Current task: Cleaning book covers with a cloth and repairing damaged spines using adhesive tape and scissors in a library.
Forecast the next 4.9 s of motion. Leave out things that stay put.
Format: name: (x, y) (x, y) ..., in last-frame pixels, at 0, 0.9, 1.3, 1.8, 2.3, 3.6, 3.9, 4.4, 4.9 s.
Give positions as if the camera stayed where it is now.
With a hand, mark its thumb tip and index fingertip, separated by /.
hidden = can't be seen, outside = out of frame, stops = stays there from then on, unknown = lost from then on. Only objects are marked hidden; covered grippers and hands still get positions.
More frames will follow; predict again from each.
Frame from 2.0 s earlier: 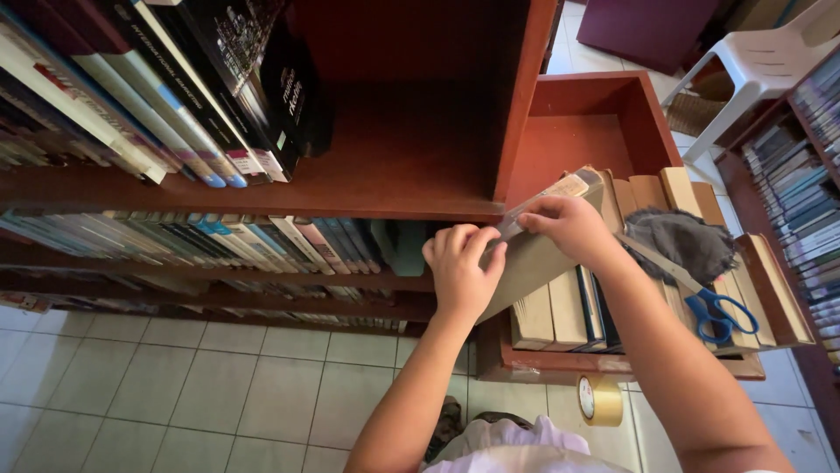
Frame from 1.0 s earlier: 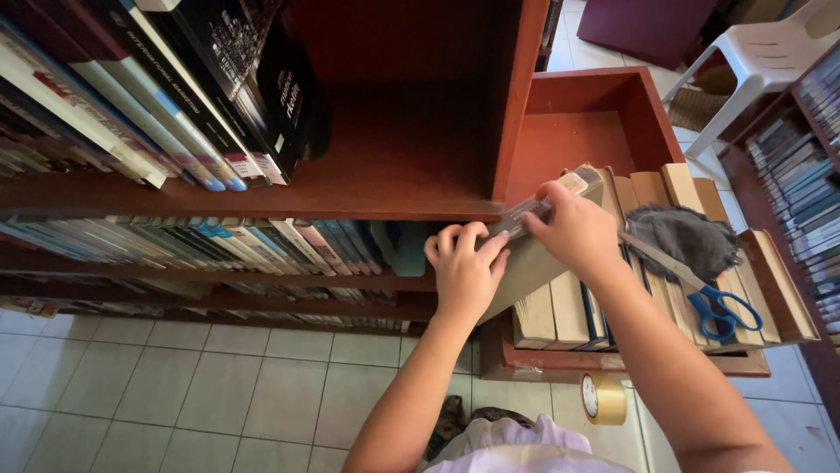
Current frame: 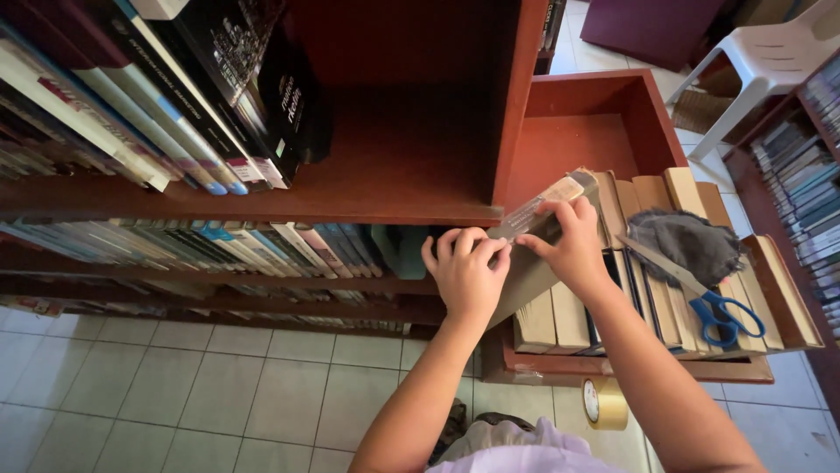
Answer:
left hand: (502, 244)/(500, 244) (498, 250)/(498, 251) (489, 258)/(492, 253) (483, 321)/(470, 306) (495, 400)/(504, 387) (415, 293)/(407, 313) (435, 266)/(437, 251) (449, 377)/(444, 364) (629, 442)/(621, 420)
right hand: (519, 243)/(540, 211) (520, 243)/(545, 205) (586, 359)/(576, 359) (529, 371)/(535, 385) (550, 388)/(565, 397) (696, 346)/(696, 344) (661, 387)/(656, 381) (761, 336)/(766, 314) (726, 323)/(736, 311)

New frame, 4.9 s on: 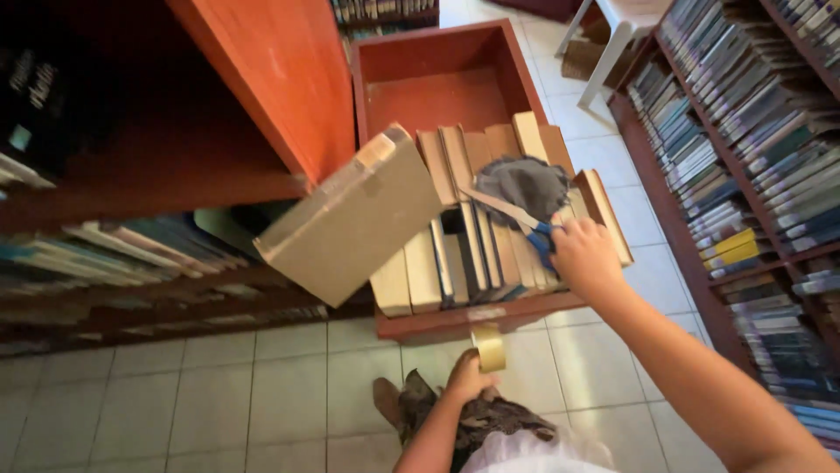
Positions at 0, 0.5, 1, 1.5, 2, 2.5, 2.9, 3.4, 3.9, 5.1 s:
blue-handled scissors: (535, 229) (618, 301) (604, 373) (570, 377) (566, 385) (524, 374) (512, 381) (424, 341) (399, 339) (388, 330)
roll of clear yellowish tape: (488, 349) (495, 374) (500, 399) (503, 411) (504, 414) (442, 377) (433, 358) (455, 384) (435, 378) (409, 363)
left hand: (501, 377)/(496, 358) (505, 382)/(499, 380) (505, 380)/(495, 393) (508, 399)/(496, 385) (506, 404)/(499, 397) (431, 348)/(438, 352) (423, 324)/(429, 329) (450, 355)/(444, 344) (439, 362)/(416, 345) (396, 335)/(385, 333)
right hand: (555, 253)/(562, 240) (630, 327)/(622, 322) (624, 392)/(620, 379) (593, 388)/(589, 384) (598, 380)/(589, 387) (539, 405)/(527, 383) (528, 411)/(518, 390) (462, 362)/(448, 323) (443, 349)/(433, 327) (426, 334)/(420, 323)

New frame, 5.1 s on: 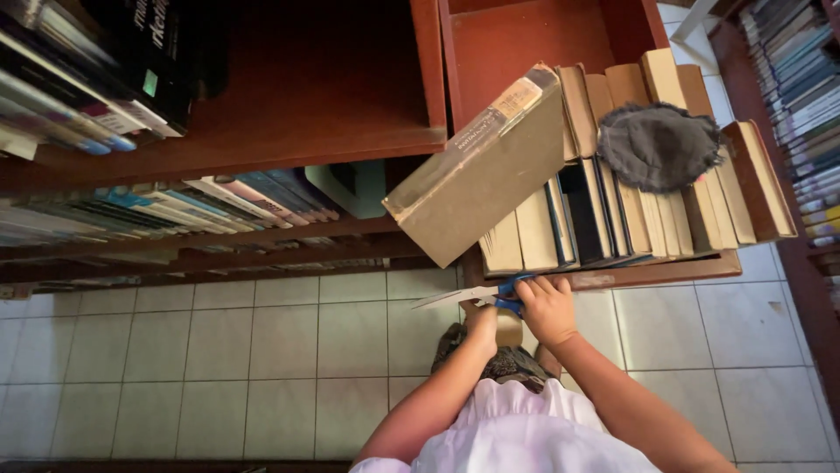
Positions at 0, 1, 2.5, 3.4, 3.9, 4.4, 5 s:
blue-handled scissors: (487, 294) (623, 363) (755, 368) (748, 330) (732, 349) (704, 347) (712, 327)
left hand: (492, 299)/(478, 296) (466, 301)/(455, 305) (591, 316)/(584, 310) (605, 341)/(605, 336) (605, 350)/(597, 340) (603, 352)/(587, 338) (601, 383)/(591, 367)
right hand: (522, 299)/(519, 288) (633, 381)/(629, 361) (761, 393)/(755, 380) (757, 357)/(759, 345) (743, 363)/(755, 351) (718, 362)/(721, 351) (730, 339)/(727, 337)

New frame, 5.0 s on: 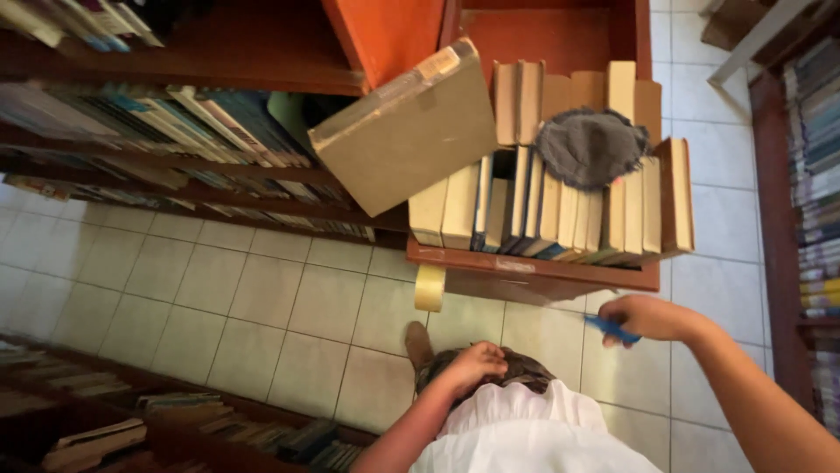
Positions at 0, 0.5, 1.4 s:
blue-handled scissors: (591, 319) (568, 198) (509, 180)
left hand: (507, 369)/(504, 354) (458, 308)/(456, 307) (384, 159)/(384, 153)
right hand: (614, 339)/(612, 337) (586, 244)/(583, 217) (422, 159)/(421, 159)

